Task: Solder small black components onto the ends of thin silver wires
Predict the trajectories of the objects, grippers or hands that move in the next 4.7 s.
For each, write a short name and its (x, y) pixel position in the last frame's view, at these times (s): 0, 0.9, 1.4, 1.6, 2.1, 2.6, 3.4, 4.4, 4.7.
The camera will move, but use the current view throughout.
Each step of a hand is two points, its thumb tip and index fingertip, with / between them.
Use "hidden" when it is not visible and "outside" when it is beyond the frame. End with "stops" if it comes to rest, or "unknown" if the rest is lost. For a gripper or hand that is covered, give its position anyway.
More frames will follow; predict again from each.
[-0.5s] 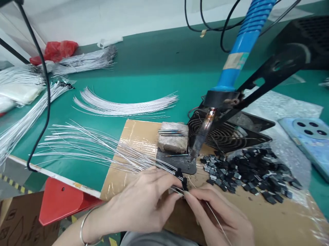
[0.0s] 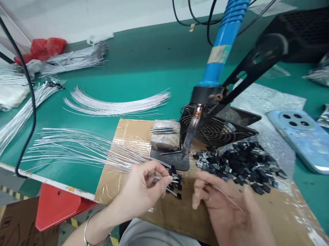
short strand of solder wire: (226, 196) (217, 207) (220, 204) (220, 205) (219, 205) (219, 208) (219, 208) (226, 207) (225, 208)
right hand: (234, 185)/(196, 179) (183, 182)/(176, 181) (186, 184)/(181, 191) (186, 183)/(180, 186) (187, 182)/(180, 185) (186, 184)/(179, 188) (183, 182)/(178, 181) (189, 182)/(182, 181) (189, 182)/(183, 181)

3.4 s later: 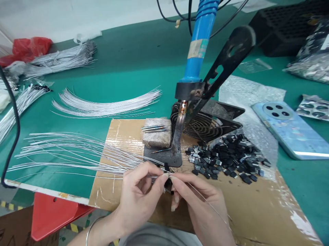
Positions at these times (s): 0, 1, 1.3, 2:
short strand of solder wire: (207, 202) (213, 200) (213, 201) (264, 221)
left hand: (163, 175)/(163, 184) (164, 176)/(165, 183) (164, 179)/(166, 183) (162, 171)/(164, 174)
right hand: (173, 179)/(169, 179) (179, 179)/(173, 178) (179, 179)/(174, 178) (227, 182)/(214, 177)

